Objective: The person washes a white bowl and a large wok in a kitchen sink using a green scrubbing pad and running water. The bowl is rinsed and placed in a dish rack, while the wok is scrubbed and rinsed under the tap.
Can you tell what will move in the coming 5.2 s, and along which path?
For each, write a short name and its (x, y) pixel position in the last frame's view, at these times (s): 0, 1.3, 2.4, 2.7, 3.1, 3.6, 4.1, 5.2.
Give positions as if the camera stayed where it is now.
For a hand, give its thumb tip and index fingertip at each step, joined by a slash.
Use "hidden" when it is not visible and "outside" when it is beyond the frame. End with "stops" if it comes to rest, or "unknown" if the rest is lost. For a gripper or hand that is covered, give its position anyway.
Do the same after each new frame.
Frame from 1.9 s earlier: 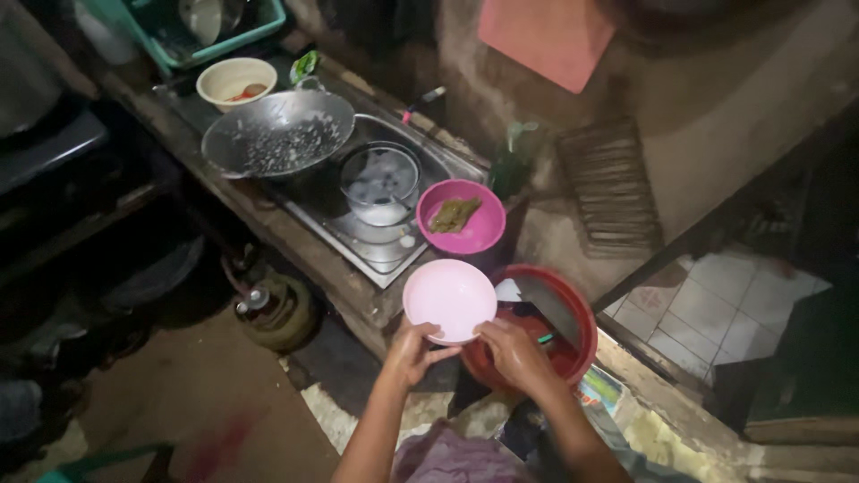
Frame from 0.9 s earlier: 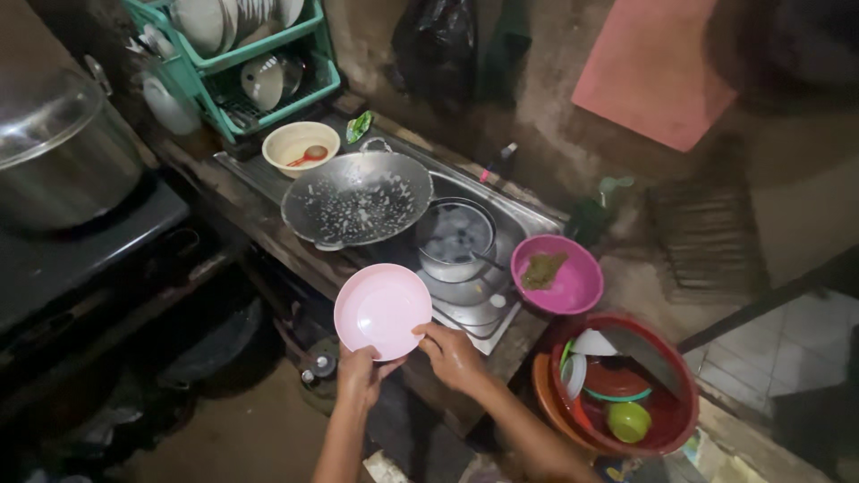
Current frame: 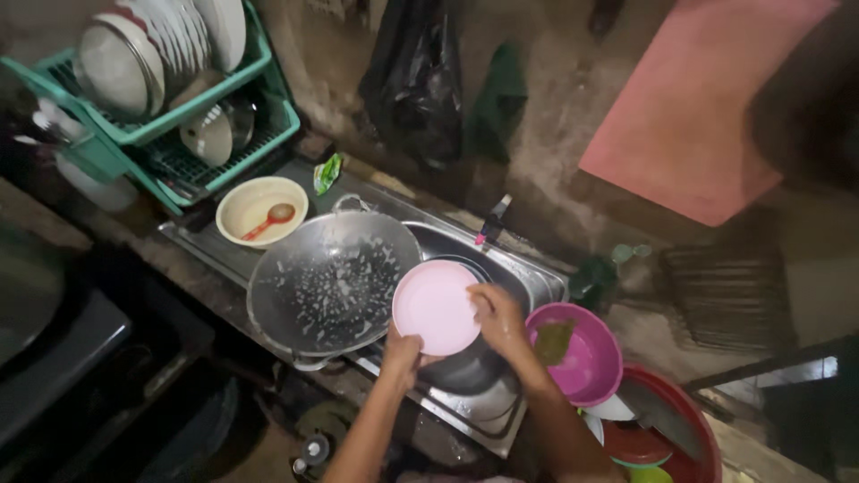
pale pink plastic bowl: (438, 307) (472, 269) (470, 242) (476, 249) (479, 254) (478, 254) (478, 257) (448, 257)
large metal wok with burnt underside: (333, 283) (333, 283) (335, 278) (331, 276) (350, 232) (369, 239) (362, 247) (364, 236)
left hand: (420, 347)/(415, 310) (467, 290)/(464, 284) (415, 299)/(409, 281) (401, 286)/(399, 283) (360, 230)/(359, 218) (345, 213)/(342, 208) (331, 223)/(327, 221) (381, 221)/(365, 189)
right hand: (474, 298)/(468, 293) (497, 240)/(507, 222) (482, 259)/(490, 248) (486, 266)/(493, 254) (487, 272)/(497, 257) (488, 273)/(499, 259) (487, 276)/(498, 262) (462, 267)/(472, 251)

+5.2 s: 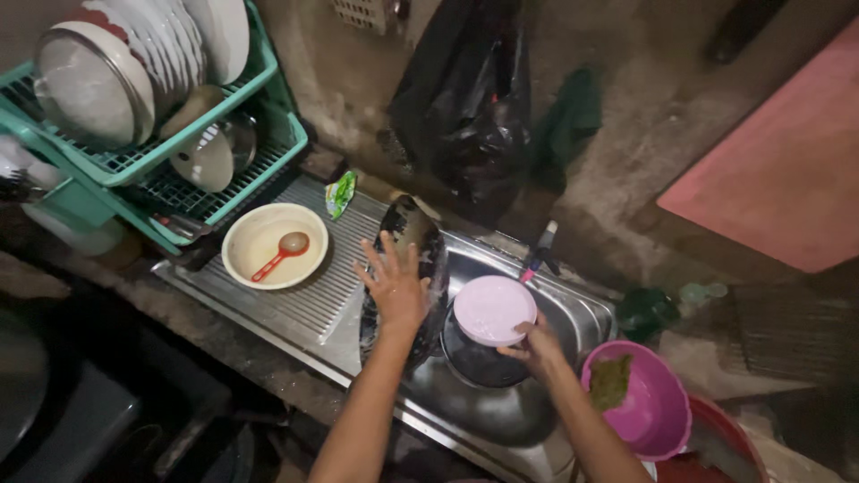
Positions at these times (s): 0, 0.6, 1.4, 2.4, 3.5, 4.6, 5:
pale pink plastic bowl: (495, 310) (460, 232) (466, 232) (509, 299) (503, 294) stops
left hand: (429, 282)/(410, 243) (418, 252)/(413, 230) (421, 250)/(410, 227) (422, 253)/(413, 228) (428, 265)/(416, 224) unknown
right hand: (516, 327)/(522, 302) (479, 231)/(501, 198) (473, 248)/(496, 221) (522, 323)/(516, 314) (510, 312)/(506, 303) stops

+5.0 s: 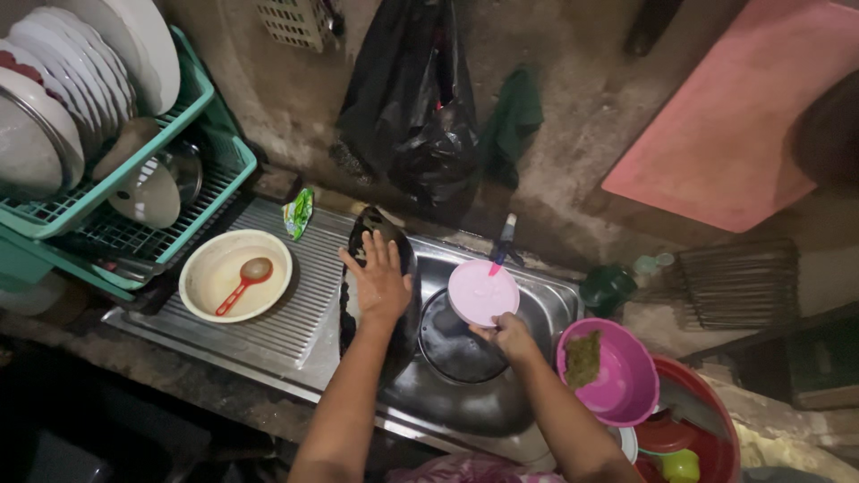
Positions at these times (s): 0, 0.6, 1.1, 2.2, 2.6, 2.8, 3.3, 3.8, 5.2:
pale pink plastic bowl: (483, 293) (465, 297) (388, 201) (363, 196) (431, 241) (442, 270) (477, 283) (504, 271) (489, 298)
large metal wok with burnt underside: (377, 301) (384, 294) (383, 316) (369, 300) (365, 286) (354, 280) (342, 255) (360, 302) (376, 316)
left hand: (408, 277)/(390, 239) (408, 278)/(393, 241) (390, 258)/(386, 236) (362, 235)/(358, 228) (347, 270)/(345, 261) (318, 293)/(317, 280) (270, 327)/(273, 308) (286, 311)/(288, 285) (344, 294)/(336, 286)
right hand: (491, 315)/(487, 308) (475, 314)/(471, 304) (408, 229)/(406, 211) (379, 218)/(371, 210) (435, 256)/(428, 256) (439, 254)/(429, 253) (449, 275)/(430, 271) (463, 283)/(445, 281) (500, 322)/(491, 312)

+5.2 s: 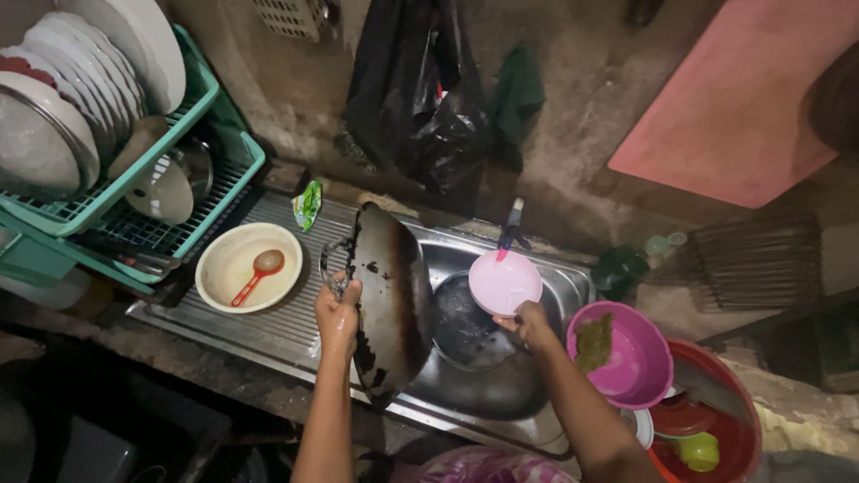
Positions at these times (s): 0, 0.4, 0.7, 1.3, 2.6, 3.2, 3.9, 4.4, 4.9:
pale pink plastic bowl: (505, 282) (504, 283) (503, 282) (503, 279) (501, 282) (456, 255) (382, 197) (334, 199) (426, 250)
left hand: (358, 283)/(350, 275) (358, 279)/(350, 270) (360, 272)/(330, 255) (360, 272)/(309, 244) (352, 271)/(311, 243) (350, 252)/(324, 231) (362, 235)/(355, 216) (370, 237)/(355, 211) (371, 236)/(354, 214)
right hand: (517, 305)/(507, 296) (514, 306)/(506, 297) (513, 304)/(506, 295) (510, 302)/(506, 292) (508, 304)/(505, 294) (485, 261)/(481, 256) (396, 186)/(411, 167) (355, 230)/(359, 173) (465, 241)/(455, 247)

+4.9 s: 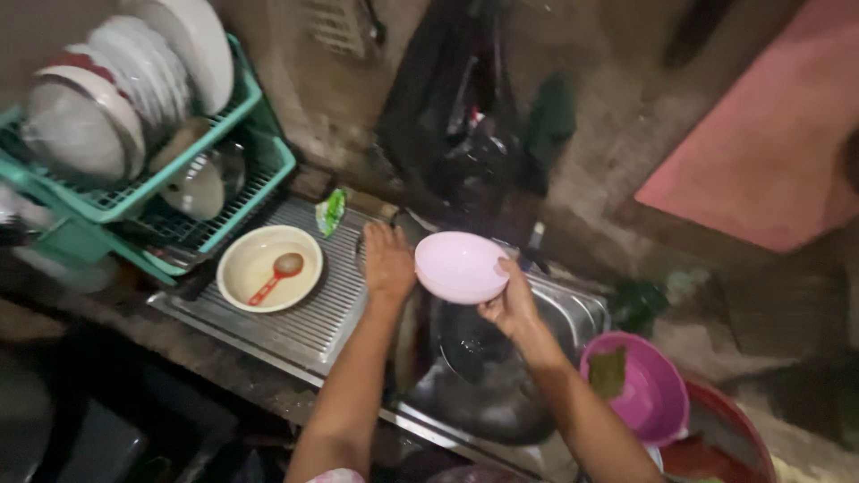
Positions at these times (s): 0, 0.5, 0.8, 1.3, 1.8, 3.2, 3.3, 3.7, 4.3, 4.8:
pale pink plastic bowl: (462, 267) (517, 307) (518, 304) (518, 306) (519, 306) (518, 304) (518, 303) (517, 306) (516, 306) (516, 316)
large metal wok with burnt underside: (409, 315) (416, 307) (411, 315) (400, 318) (411, 316) (421, 302) (420, 303) (422, 300) (430, 311) (415, 303)
left hand: (410, 248)/(394, 224) (413, 247)/(395, 226) (390, 246)/(373, 222) (370, 266)/(363, 269) (378, 315)/(380, 316) (391, 367)/(389, 359) (390, 365)/(389, 359) (404, 328)/(394, 320) (437, 265)/(428, 260) (383, 272)/(374, 250)
right hand: (502, 261)/(490, 266) (528, 315)/(524, 314) (526, 320)/(523, 316) (524, 324)/(521, 319) (526, 326)/(523, 318) (523, 326)/(521, 320) (523, 325)/(519, 319) (523, 327)/(521, 318) (523, 326)/(519, 319) (522, 335)/(520, 327)

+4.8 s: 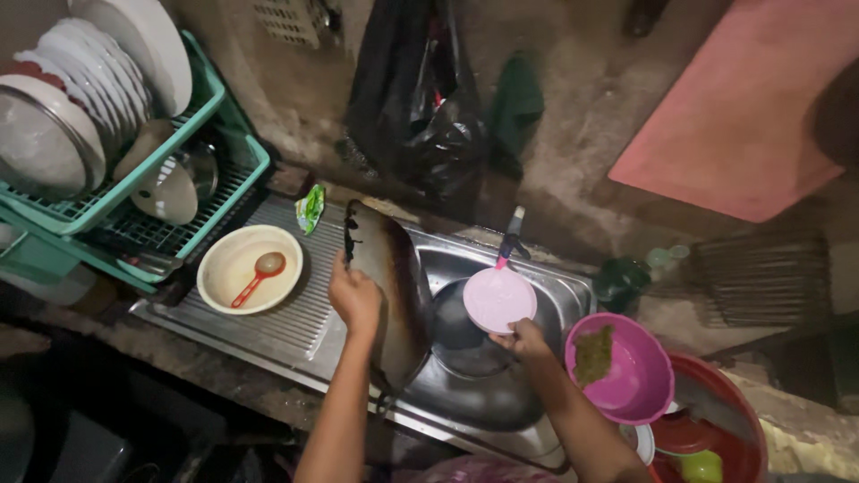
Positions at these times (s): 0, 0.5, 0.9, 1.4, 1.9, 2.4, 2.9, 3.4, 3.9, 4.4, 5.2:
pale pink plastic bowl: (499, 301) (502, 299) (491, 306) (429, 247) (396, 223) (364, 198) (371, 247) (432, 251) (504, 289) (487, 287) (475, 272)
left hand: (353, 271)/(342, 249) (348, 322)/(341, 295) (350, 311)/(338, 294) (382, 268)/(360, 246) (380, 264)/(366, 238) (395, 245)/(385, 224) (396, 246)/(386, 225) (387, 271)/(366, 238) (370, 285)/(335, 265) (365, 289)/(336, 270) (359, 294)/(341, 287)
right hand: (506, 319)/(505, 311) (509, 319)/(504, 313) (501, 324)/(498, 318) (455, 261)/(458, 245) (419, 229)/(429, 217) (369, 229)/(372, 210) (381, 212)/(371, 216) (452, 279)/(448, 270) (508, 306)/(511, 307) (497, 302)/(495, 299) (477, 297)/(486, 265)

